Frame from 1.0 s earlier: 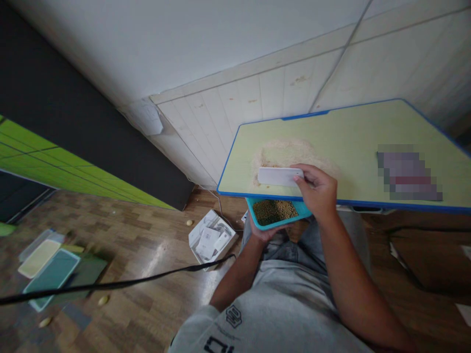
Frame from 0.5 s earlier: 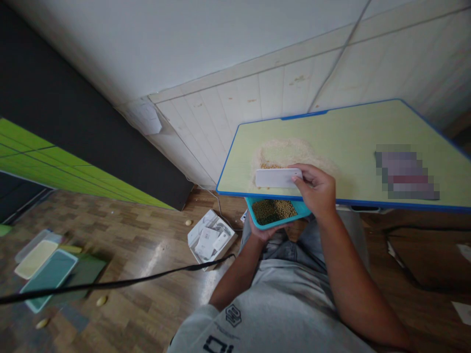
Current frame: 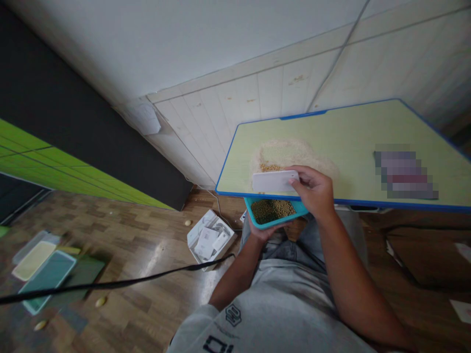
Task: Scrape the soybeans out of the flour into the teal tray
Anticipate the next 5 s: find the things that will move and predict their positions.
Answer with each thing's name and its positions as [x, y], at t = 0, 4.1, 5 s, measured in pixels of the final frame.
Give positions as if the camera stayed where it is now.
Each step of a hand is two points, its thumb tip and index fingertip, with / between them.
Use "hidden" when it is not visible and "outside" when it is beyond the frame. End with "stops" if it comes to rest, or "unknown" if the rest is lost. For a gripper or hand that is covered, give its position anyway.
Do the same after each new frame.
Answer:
white plastic scraper: [275, 181] [291, 171] [288, 176]
right hand: [287, 180]/[283, 170] [302, 175]/[299, 162] [300, 177]/[296, 165]

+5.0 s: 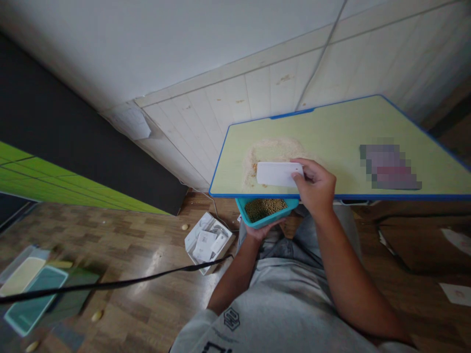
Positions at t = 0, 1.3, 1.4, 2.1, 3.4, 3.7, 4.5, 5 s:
white plastic scraper: [280, 175] [269, 176] [269, 177] [267, 182] [284, 170] [288, 172] [295, 173] [296, 175]
right hand: [291, 175]/[287, 163] [280, 177]/[275, 167] [280, 177]/[274, 168] [278, 179]/[272, 170] [296, 174]/[292, 162] [299, 174]/[296, 163] [308, 174]/[305, 162] [309, 175]/[307, 163]

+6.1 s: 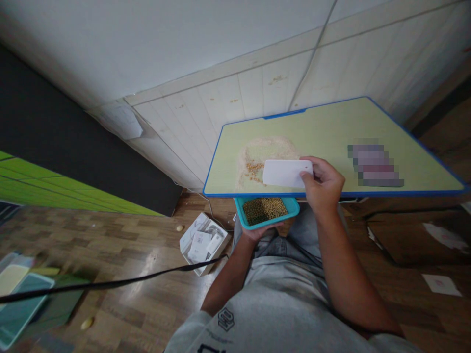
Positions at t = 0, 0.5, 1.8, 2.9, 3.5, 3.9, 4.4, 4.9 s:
white plastic scraper: [287, 174] [283, 177] [272, 177] [275, 168] [272, 171] [266, 174] [264, 177] [263, 180]
right hand: [299, 174]/[297, 162] [295, 176]/[291, 164] [283, 178]/[281, 165] [284, 173]/[282, 161] [281, 175]/[280, 162] [278, 176]/[274, 165] [275, 177]/[271, 167] [274, 178]/[270, 169]

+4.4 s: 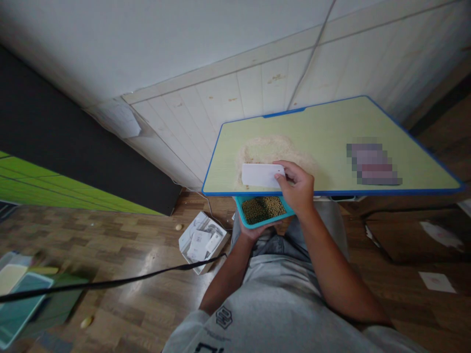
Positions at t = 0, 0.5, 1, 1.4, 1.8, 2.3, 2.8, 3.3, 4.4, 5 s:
white plastic scraper: [263, 176] [262, 178] [268, 171] [262, 177] [277, 168] [272, 157] [270, 162] [269, 162] [263, 170] [264, 175]
right hand: [274, 176]/[270, 166] [272, 177]/[269, 167] [279, 173]/[277, 164] [271, 178]/[269, 167] [286, 172]/[284, 160] [280, 162]/[277, 148] [281, 164]/[276, 151] [280, 164]/[275, 152] [274, 170]/[270, 160] [273, 173]/[270, 164]

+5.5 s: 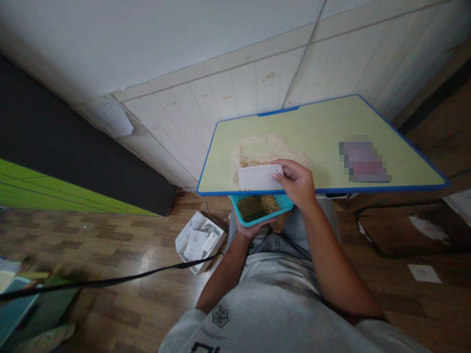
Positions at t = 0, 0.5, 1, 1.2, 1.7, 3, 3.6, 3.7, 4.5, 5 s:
white plastic scraper: [261, 177] [255, 179] [259, 173] [256, 175] [277, 157] [279, 155] [273, 159] [275, 157] [269, 152] [264, 161]
right hand: [271, 176]/[267, 165] [264, 176]/[261, 167] [268, 173]/[268, 162] [266, 176]/[263, 165] [285, 161]/[287, 149] [287, 159]/[281, 145] [284, 161]/[278, 149] [284, 160]/[279, 149] [279, 154]/[272, 143] [276, 161]/[268, 150]

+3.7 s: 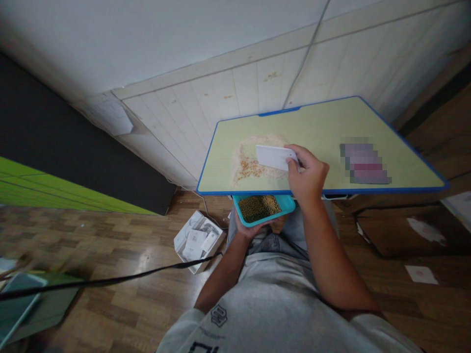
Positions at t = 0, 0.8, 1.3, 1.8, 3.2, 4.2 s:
white plastic scraper: [276, 158] [270, 153] [264, 161] [269, 167] [271, 169] [278, 173]
right hand: [285, 161]/[280, 149] [280, 155]/[273, 143] [276, 162]/[269, 151] [281, 167]/[276, 157] [281, 169]/[280, 159] [289, 172]/[288, 160]

